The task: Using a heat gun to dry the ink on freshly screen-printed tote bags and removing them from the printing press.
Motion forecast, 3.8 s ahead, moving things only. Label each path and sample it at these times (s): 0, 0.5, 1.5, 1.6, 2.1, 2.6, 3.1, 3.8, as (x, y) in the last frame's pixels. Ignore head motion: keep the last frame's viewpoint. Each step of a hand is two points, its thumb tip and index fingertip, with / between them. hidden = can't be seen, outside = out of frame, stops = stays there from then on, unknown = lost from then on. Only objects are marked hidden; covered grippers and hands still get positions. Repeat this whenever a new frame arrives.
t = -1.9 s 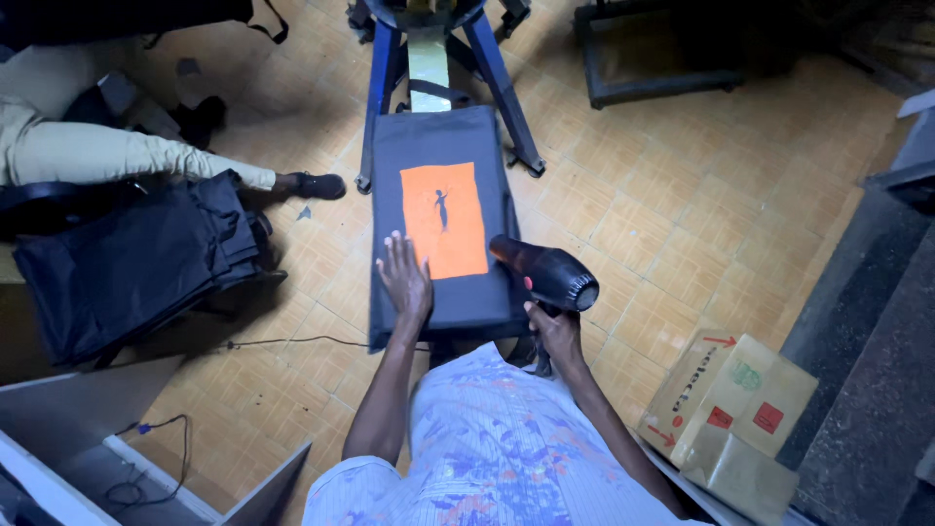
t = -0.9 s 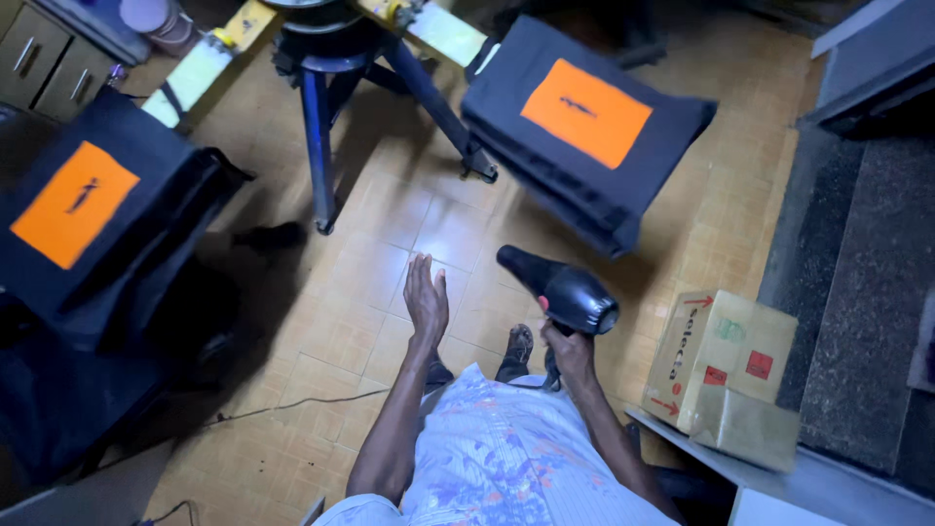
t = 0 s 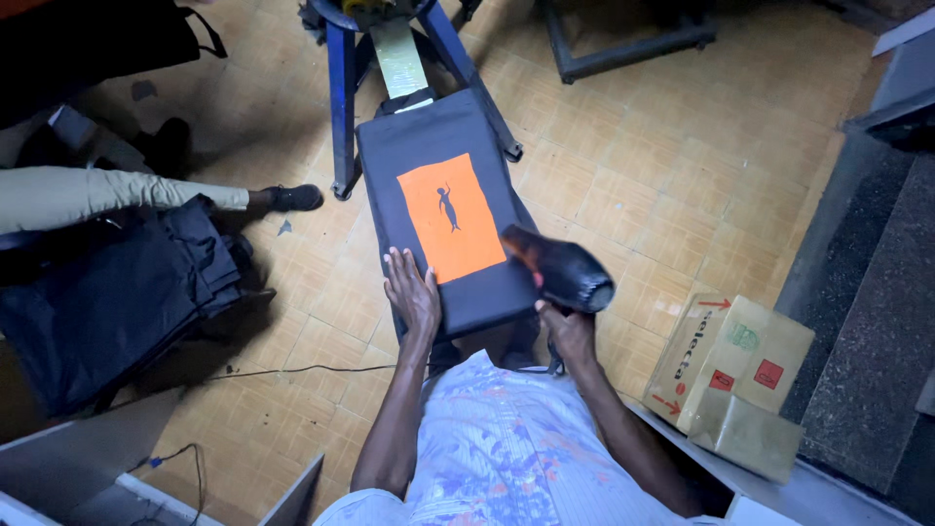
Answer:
black heat gun (hair dryer): (562, 270) (564, 263) (517, 262) (537, 248) (543, 246) (497, 224) (529, 231) (532, 265)
rotary screen-printing press carousel: (380, 12) outside stops
left hand: (432, 269)/(407, 251) (441, 272)/(414, 252) (443, 266)/(415, 247) (443, 267)/(414, 249) (451, 270)/(416, 248) (453, 240)/(416, 218) (450, 243)/(414, 222) (452, 255)/(420, 233)
right hand: (542, 302)/(546, 316) (544, 296)/(550, 294) (499, 295)/(511, 308) (508, 287)/(515, 299) (515, 279)/(520, 283) (482, 263)/(495, 277) (499, 268)/(505, 283) (510, 296)/(518, 308)

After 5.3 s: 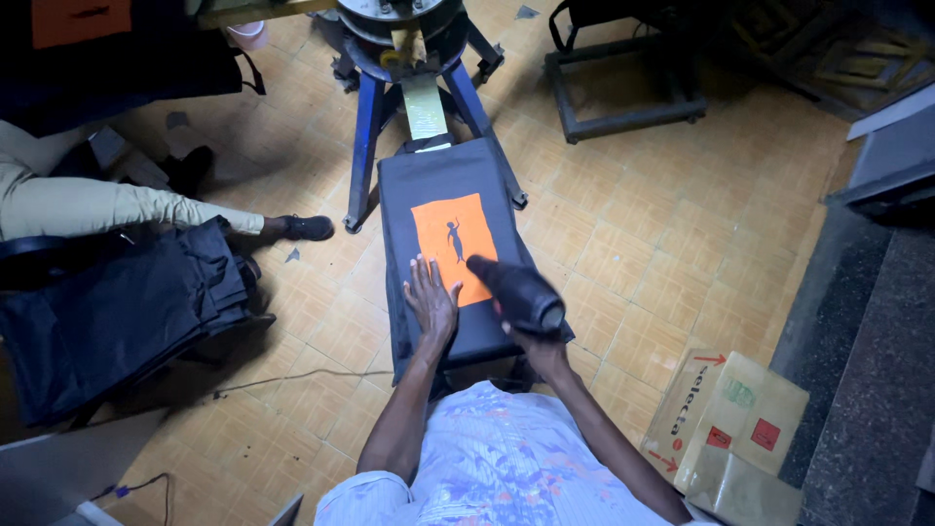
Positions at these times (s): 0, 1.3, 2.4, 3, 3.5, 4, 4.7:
black heat gun (hair dryer): (522, 295) (552, 300) (531, 250) (500, 300) (523, 341) (505, 376) (337, 422)
black tote bag with orange print: (456, 251) (454, 252) (458, 252) (320, 264) (181, 202) (139, 123) hidden
black Solar Sister tote bag: hidden hidden hidden (703, 45) (651, 139) (541, 213) (460, 236)
rotary screen-printing press carousel: (403, 29) (405, 47) (404, 64) (401, 50) (420, 38) (427, 83) (330, 104)
left hand: (462, 283)/(432, 259) (424, 309)/(392, 298) (426, 291)/(391, 279) (428, 295)/(399, 278) (444, 291)/(443, 286) (419, 334)/(428, 330) (244, 424)/(276, 393)
right hand: (507, 321)/(498, 311) (524, 324)/(533, 324) (504, 279)/(511, 299) (495, 328)/(503, 335) (508, 367)/(525, 360) (519, 378)/(533, 367) (359, 440)/(354, 405)

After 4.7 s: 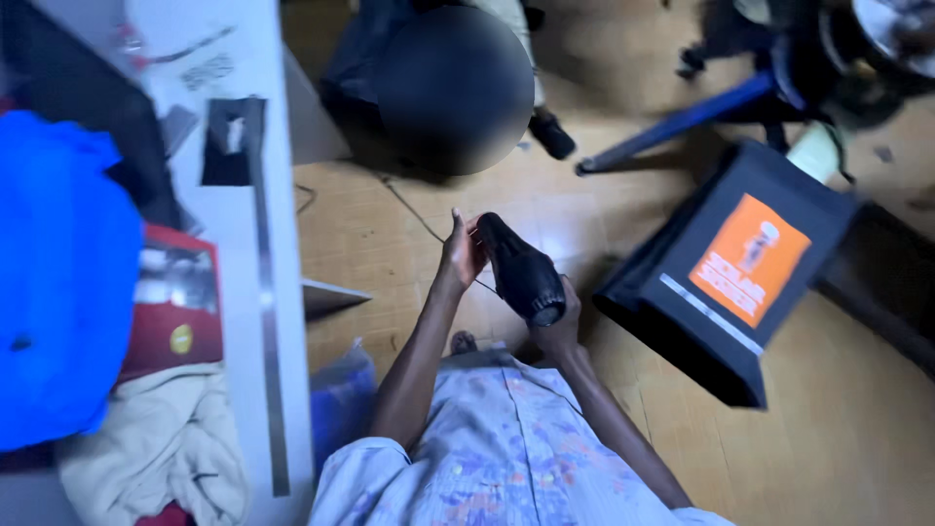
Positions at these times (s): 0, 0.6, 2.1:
black heat gun (hair dryer): (523, 273) (361, 233) (269, 172)
left hand: (456, 209)/(488, 212) (319, 197)/(347, 199) (303, 200)/(283, 200)
right hand: (525, 301)/(546, 276) (392, 233)/(375, 214) (284, 154)/(273, 153)

